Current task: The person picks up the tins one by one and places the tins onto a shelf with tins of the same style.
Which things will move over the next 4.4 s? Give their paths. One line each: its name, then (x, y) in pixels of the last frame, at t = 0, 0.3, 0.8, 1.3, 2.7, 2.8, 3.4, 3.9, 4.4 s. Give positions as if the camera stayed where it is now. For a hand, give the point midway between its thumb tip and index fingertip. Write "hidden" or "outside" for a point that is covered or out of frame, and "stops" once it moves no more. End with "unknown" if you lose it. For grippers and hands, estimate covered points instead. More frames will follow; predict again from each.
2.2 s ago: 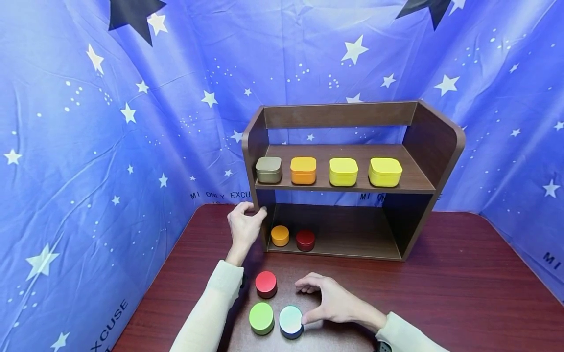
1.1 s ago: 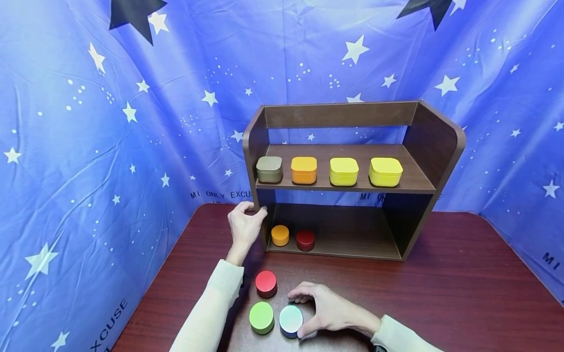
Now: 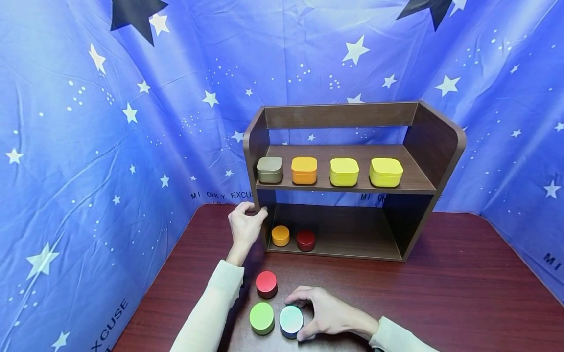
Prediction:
round blue tin: (292, 322) (292, 322) (290, 321) (291, 318) (305, 293) (306, 291) (313, 279) (318, 271) (321, 265)
right hand: (294, 324) (294, 325) (293, 325) (294, 322) (307, 295) (309, 292) (315, 279) (321, 273) (325, 267)

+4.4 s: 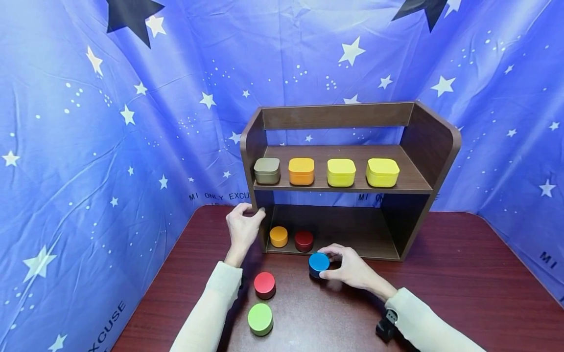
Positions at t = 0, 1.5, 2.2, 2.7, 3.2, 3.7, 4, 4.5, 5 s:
round blue tin: (319, 265) (328, 250) (329, 245) stops
right hand: (323, 267) (332, 251) (333, 246) (333, 245) (334, 246) (335, 246) (339, 247) (341, 250) (324, 256)

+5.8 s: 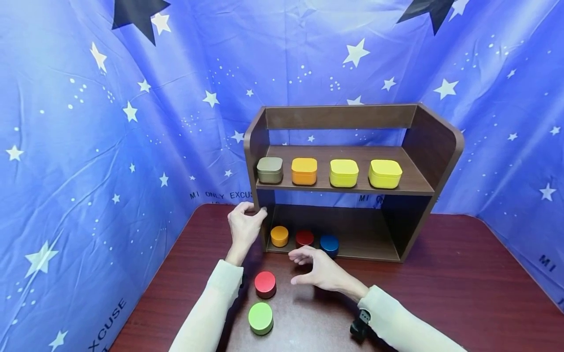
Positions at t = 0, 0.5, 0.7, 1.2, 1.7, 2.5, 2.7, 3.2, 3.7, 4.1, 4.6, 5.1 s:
round red tin: (265, 285) (265, 285) (265, 285) (265, 285) (265, 285) (264, 284) (264, 284) (264, 285) (266, 282) (272, 277) (279, 273) (287, 267)
right hand: (295, 269) (286, 276) (283, 279) (278, 283) (274, 287) (267, 286) (266, 287) (266, 287) (268, 284) (274, 279) (280, 273) (289, 269)

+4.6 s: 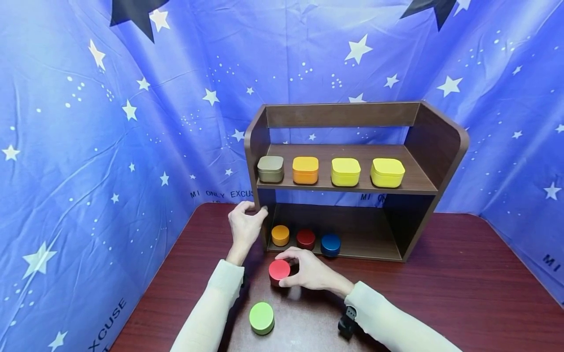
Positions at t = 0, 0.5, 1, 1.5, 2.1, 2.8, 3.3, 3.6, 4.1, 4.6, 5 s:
round red tin: (279, 273) (288, 268) (297, 262) (305, 257) (313, 254) (323, 249) (333, 245) (338, 244) (347, 243) (355, 243) (357, 243)
right hand: (281, 273) (290, 269) (298, 263) (306, 259) (314, 255) (325, 249) (334, 246) (340, 245) (350, 242) (359, 242) (361, 244)

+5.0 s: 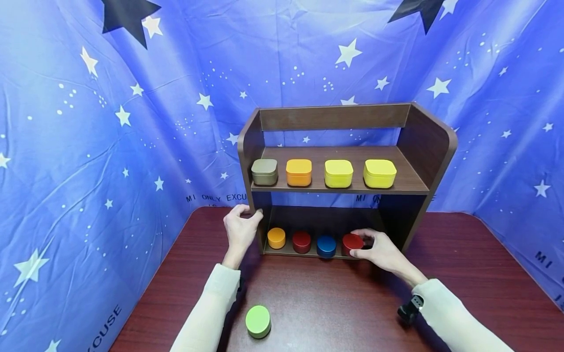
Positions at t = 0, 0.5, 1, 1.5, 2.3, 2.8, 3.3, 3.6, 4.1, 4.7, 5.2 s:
right hand: (356, 244) (356, 246) (356, 247) (356, 248) (356, 248) (359, 244) (356, 242) (347, 245) (328, 256) (305, 268) (288, 284)

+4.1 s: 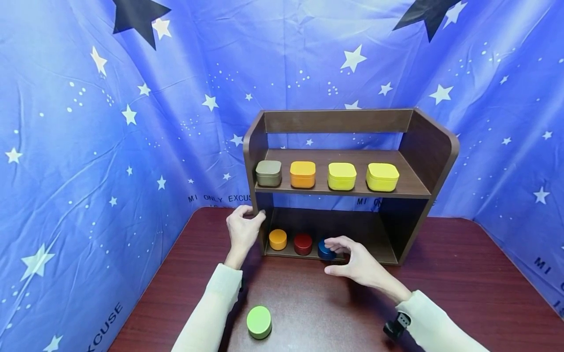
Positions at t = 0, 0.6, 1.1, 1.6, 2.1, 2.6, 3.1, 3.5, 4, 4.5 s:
right hand: (330, 258) (307, 269) (290, 285) (281, 294) (272, 303) (267, 310) (265, 315) (263, 318) (261, 324) (261, 325)

